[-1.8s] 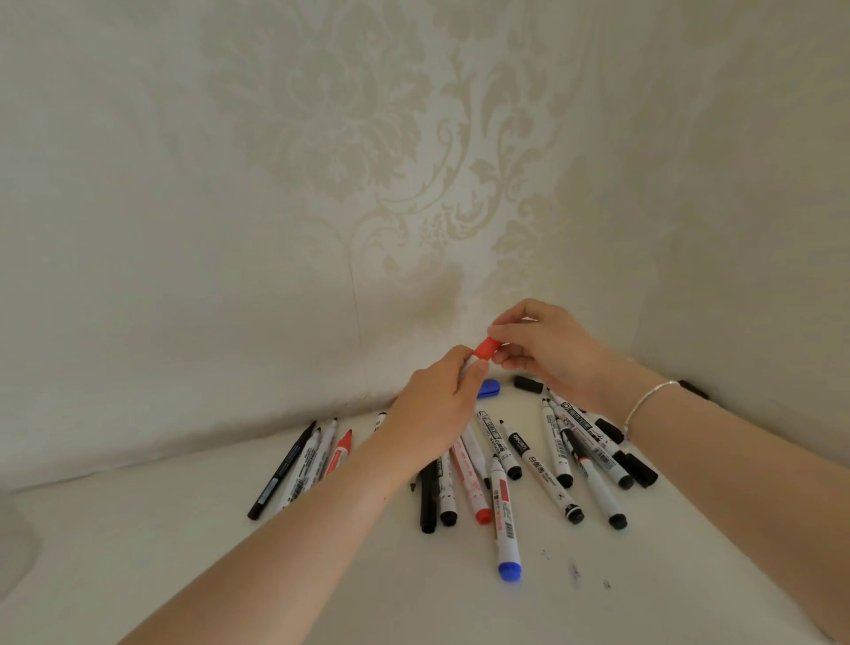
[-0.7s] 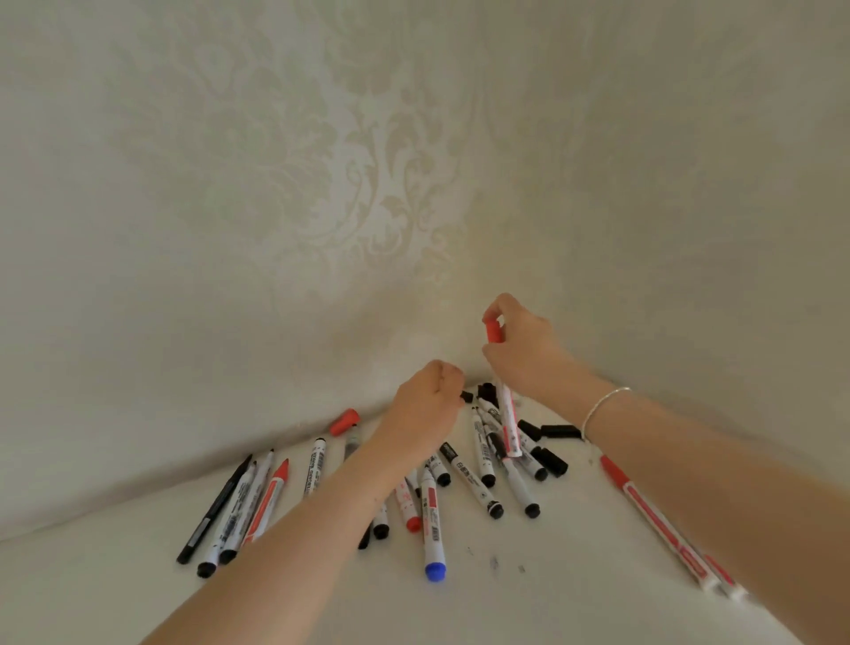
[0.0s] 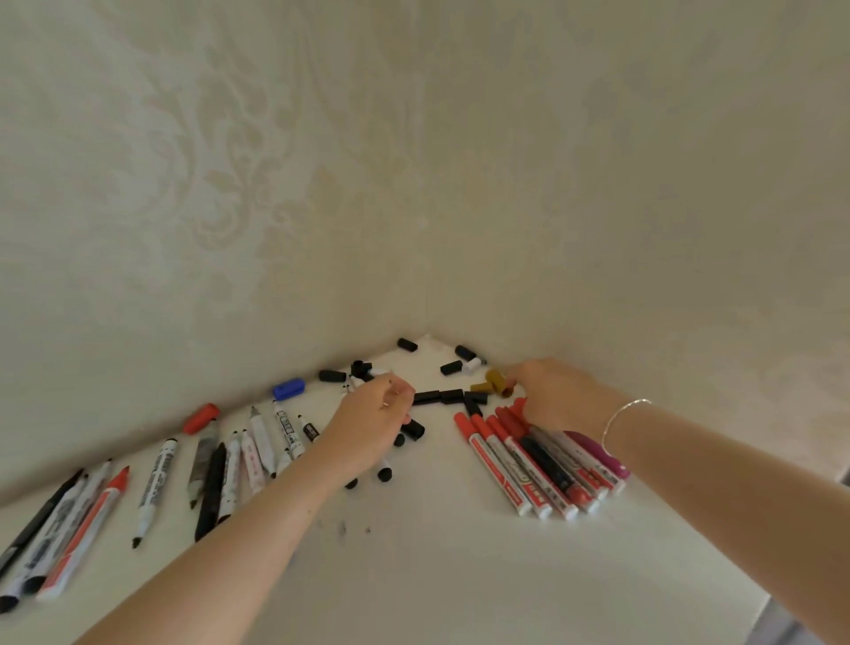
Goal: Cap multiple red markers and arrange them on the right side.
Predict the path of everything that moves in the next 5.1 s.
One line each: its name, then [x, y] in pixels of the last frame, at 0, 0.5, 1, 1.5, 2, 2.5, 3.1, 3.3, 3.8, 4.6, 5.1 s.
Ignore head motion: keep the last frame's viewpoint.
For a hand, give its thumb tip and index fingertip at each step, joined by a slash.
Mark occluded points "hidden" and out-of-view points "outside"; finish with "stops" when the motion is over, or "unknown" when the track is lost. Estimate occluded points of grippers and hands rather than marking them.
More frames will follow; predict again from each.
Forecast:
red whiteboard marker: [86, 532] [86, 532] [86, 532] [93, 517] [89, 466] [89, 416] [87, 418] [87, 408] [180, 411] [558, 461] [558, 461]
red marker cap: [201, 418] [201, 418] [201, 418] [189, 427] [195, 389] [160, 351] [138, 379] [144, 368] [197, 338] hidden hidden
bunch of capped red markers: [529, 465] [529, 465] [529, 465] hidden hidden hidden hidden hidden hidden [520, 478] [532, 484]
left hand: [409, 386]/[418, 387] [361, 389]/[374, 391] [84, 513]/[70, 510] [109, 506]/[86, 499] [118, 461]/[87, 488] [107, 415]/[105, 448] [114, 393]/[140, 412] [116, 379]/[152, 389] [181, 364]/[208, 401] [465, 453]/[459, 441] [490, 477]/[486, 429]
right hand: [523, 402]/[504, 390] [465, 367]/[448, 354] [245, 403]/[209, 393] [197, 415]/[185, 418] [189, 389]/[191, 385] [148, 345]/[149, 332] [127, 371]/[131, 363] [139, 361]/[136, 354] [188, 353]/[183, 341] [503, 418]/[496, 405] [500, 407]/[489, 394]

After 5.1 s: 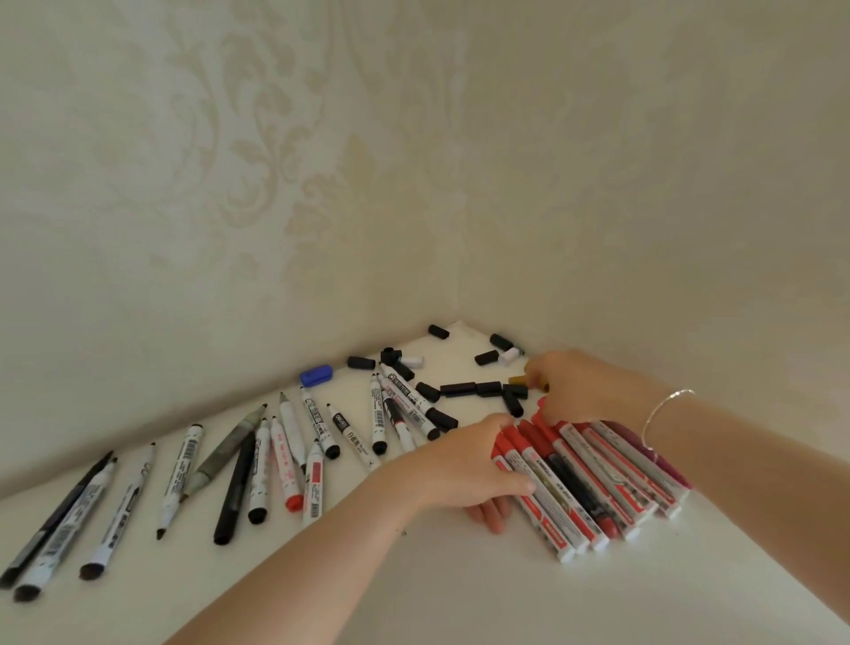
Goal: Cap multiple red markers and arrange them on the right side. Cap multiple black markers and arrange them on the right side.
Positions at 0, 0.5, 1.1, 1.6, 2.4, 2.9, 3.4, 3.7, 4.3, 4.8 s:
white marker with black print: [405, 390] [405, 390] [405, 390] [401, 359] [444, 327] [444, 323] [414, 336] [406, 339] [410, 319] [407, 333]
black marker cap: [442, 419] [442, 419] [442, 419] [442, 419] [442, 419] [392, 330] [353, 302] [353, 312] [347, 305] [353, 310]
bunch of capped red markers: [574, 485] [577, 487] [533, 484] stops
left hand: [537, 481]/[531, 427] [513, 461]/[515, 424] [361, 360]/[370, 351] [349, 358]/[353, 361] [437, 404]/[442, 395] [402, 339]/[395, 326] [358, 304]/[371, 298] [357, 311]/[371, 307] [357, 317]/[353, 300] [354, 319]/[366, 304]
right hand: [545, 404]/[530, 388] [518, 386]/[513, 378] [416, 381]/[414, 377] [399, 364]/[413, 364] [434, 334]/[426, 330] [428, 312]/[416, 330] [401, 331]/[392, 350] [395, 344]/[391, 359] [401, 323]/[392, 332] [397, 337]/[393, 348]

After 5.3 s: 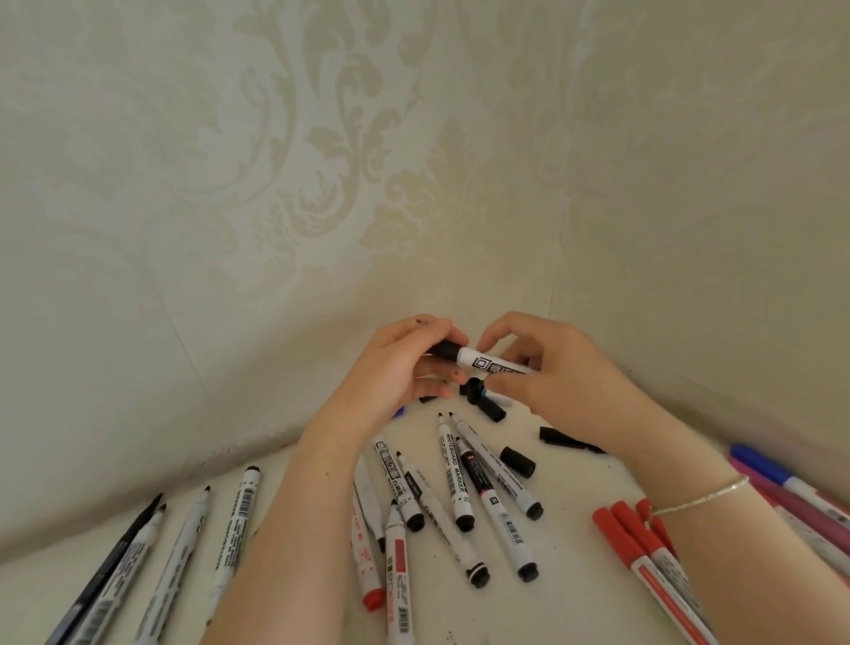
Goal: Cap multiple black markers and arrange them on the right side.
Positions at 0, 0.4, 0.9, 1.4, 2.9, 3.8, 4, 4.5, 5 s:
white marker with black print: [498, 368] [479, 366] [482, 369] [562, 374] hidden hidden hidden hidden hidden
black marker cap: [445, 350] [435, 349] [438, 342] [527, 350] hidden hidden hidden hidden hidden
white marker with black print: [454, 473] [454, 473] [454, 473] [454, 473] [454, 473] [459, 474] [465, 416] [474, 364] [465, 389]
black marker cap: hidden hidden hidden hidden hidden [528, 364] [533, 339] [526, 326] [507, 328]
left hand: [451, 323]/[470, 344] [444, 309]/[450, 348] [456, 317]/[468, 330] [451, 319]/[472, 339] [499, 439]/[513, 431] [458, 425]/[447, 439] [470, 368]/[468, 377] [490, 346]/[494, 351] [500, 337]/[503, 345]
right hand: [482, 372]/[475, 352] [460, 368]/[437, 340] [459, 361]/[442, 338] [560, 376]/[533, 353] [605, 425]/[586, 411] [522, 360]/[518, 357] [525, 336]/[532, 330] [521, 313]/[537, 302] [506, 312]/[511, 313]

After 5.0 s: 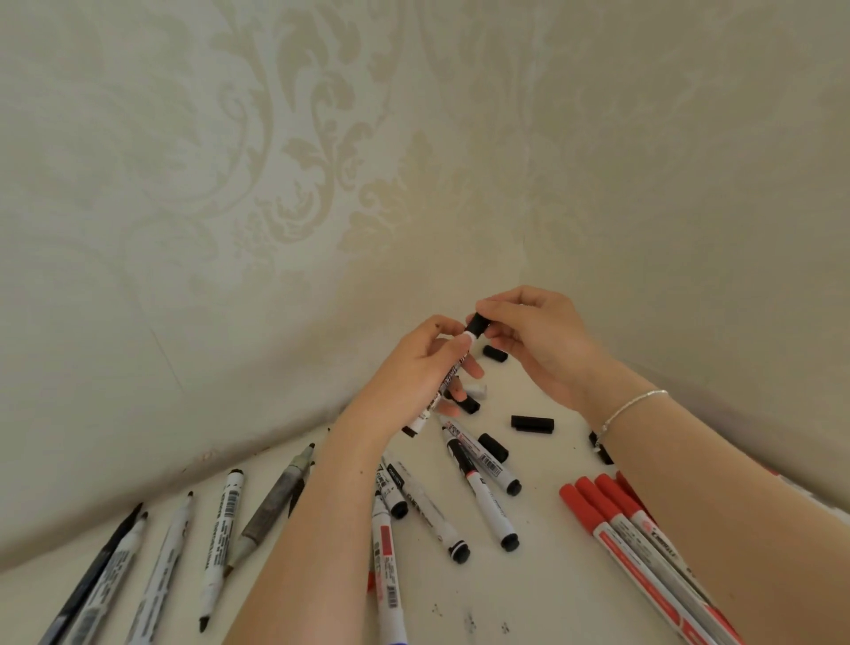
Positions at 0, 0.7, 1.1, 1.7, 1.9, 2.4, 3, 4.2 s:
white marker with black print: [441, 382] [459, 344] [569, 440] [722, 557] [717, 554] [713, 554] [713, 554] hidden
black marker cap: [478, 323] [476, 301] [548, 376] [724, 513] [709, 514] [667, 468] stops
white marker with black band: [482, 493] [482, 493] [482, 493] [482, 493] [482, 493] [482, 493] [449, 488] [438, 441]
long black marker cap: [533, 424] [533, 424] [533, 424] [533, 424] [533, 424] [533, 424] [502, 388] hidden
left hand: [472, 332]/[474, 340] [462, 319]/[462, 340] [462, 400]/[459, 406] [474, 454]/[461, 457] [463, 454]/[457, 460] [467, 451]/[460, 459] [442, 448]/[433, 455] [434, 408]/[430, 414]
right hand: [476, 309]/[481, 309] [462, 306]/[469, 302] [528, 374]/[524, 366] [651, 484]/[635, 454] [648, 475]/[622, 434] [558, 405]/[530, 378] [493, 388]/[486, 376] [465, 395]/[465, 392]

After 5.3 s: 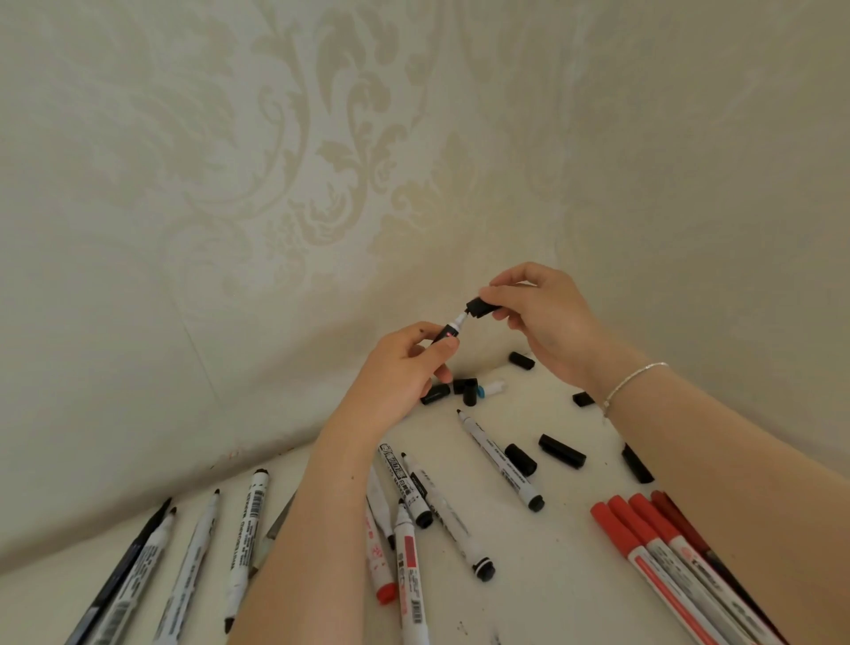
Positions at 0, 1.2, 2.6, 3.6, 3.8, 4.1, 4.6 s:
white marker with black band: [442, 339] [467, 330] [456, 484] stops
black marker cap: [482, 306] [486, 304] [496, 379] [502, 325] [500, 325] [495, 321] [499, 332]
white marker with black print: [501, 460] [501, 460] [513, 475] [479, 356] stops
left hand: [453, 336]/[460, 340] [476, 318]/[493, 336] [484, 418]/[456, 420] [493, 341]/[492, 359] [497, 328]/[498, 346] [491, 322]/[498, 335] [494, 335]/[496, 351]
right hand: [482, 292]/[488, 287] [478, 289]/[475, 295] [490, 363]/[502, 359] [492, 307]/[501, 308] [489, 308]/[499, 309] [489, 304]/[502, 310] [493, 310]/[505, 314]

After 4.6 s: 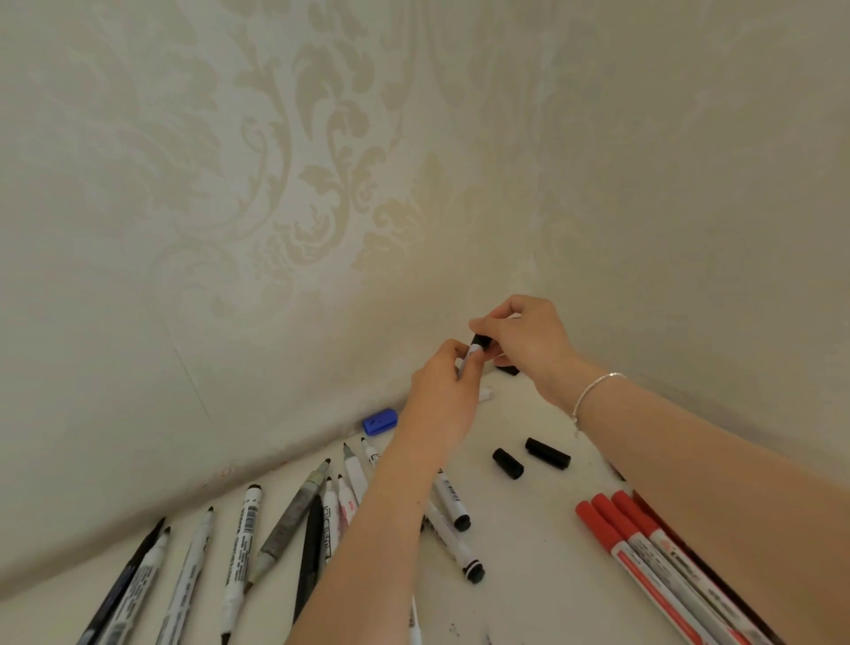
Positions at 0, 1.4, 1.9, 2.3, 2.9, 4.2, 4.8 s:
black marker cap: [481, 340] [534, 425] stops
white marker with black print: [465, 363] [426, 348] [422, 346] [426, 349] [430, 350] [582, 431] [787, 549]
black marker cap: [507, 463] [467, 309] [477, 310] [464, 313] [456, 321] [532, 340] [687, 465]
left hand: [477, 344]/[480, 359] [440, 334]/[452, 340] [437, 331]/[447, 340] [440, 333]/[449, 341] [445, 334]/[456, 343] [488, 376]/[507, 388] [531, 445]/[544, 451]
right hand: [475, 320]/[487, 322] [466, 310]/[469, 297] [477, 307]/[470, 304] [462, 304]/[469, 297] [455, 310]/[455, 298] [528, 351]/[520, 350] [693, 457]/[682, 451]

